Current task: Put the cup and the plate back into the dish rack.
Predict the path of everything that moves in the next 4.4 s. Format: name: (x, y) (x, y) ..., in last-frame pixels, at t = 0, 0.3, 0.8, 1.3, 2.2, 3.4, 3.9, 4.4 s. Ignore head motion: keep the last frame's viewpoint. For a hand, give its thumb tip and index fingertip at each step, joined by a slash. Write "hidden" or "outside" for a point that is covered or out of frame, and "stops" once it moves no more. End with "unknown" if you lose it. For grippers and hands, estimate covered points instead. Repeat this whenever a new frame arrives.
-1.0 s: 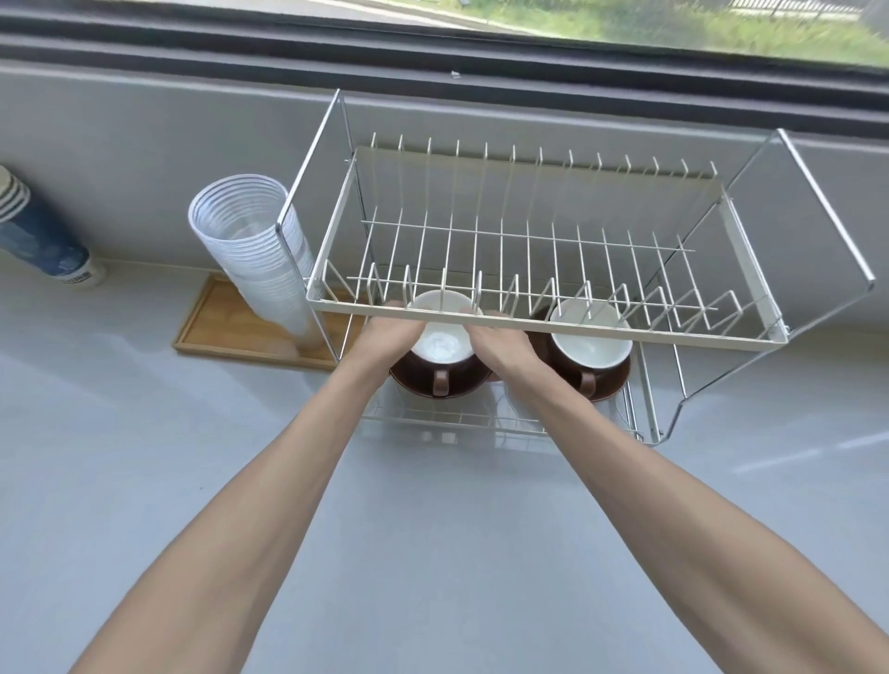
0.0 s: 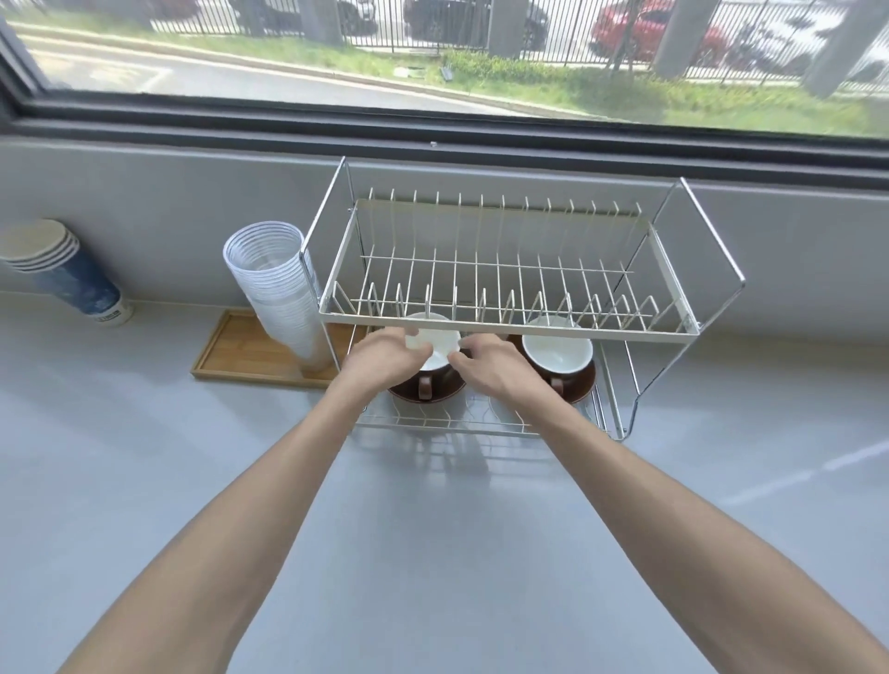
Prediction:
left hand: (426, 341)/(410, 335) (472, 384)/(460, 356) (536, 385)/(516, 349) (529, 350)/(512, 358) (526, 355)/(518, 367) (420, 347)/(397, 315) (411, 338)/(386, 320) (419, 344)/(407, 331)
right hand: (454, 350)/(463, 342) (501, 390)/(510, 365) (563, 386)/(584, 348) (571, 347)/(583, 330) (590, 358)/(581, 362) (445, 354)/(461, 317) (441, 343)/(453, 324) (455, 348)/(461, 324)

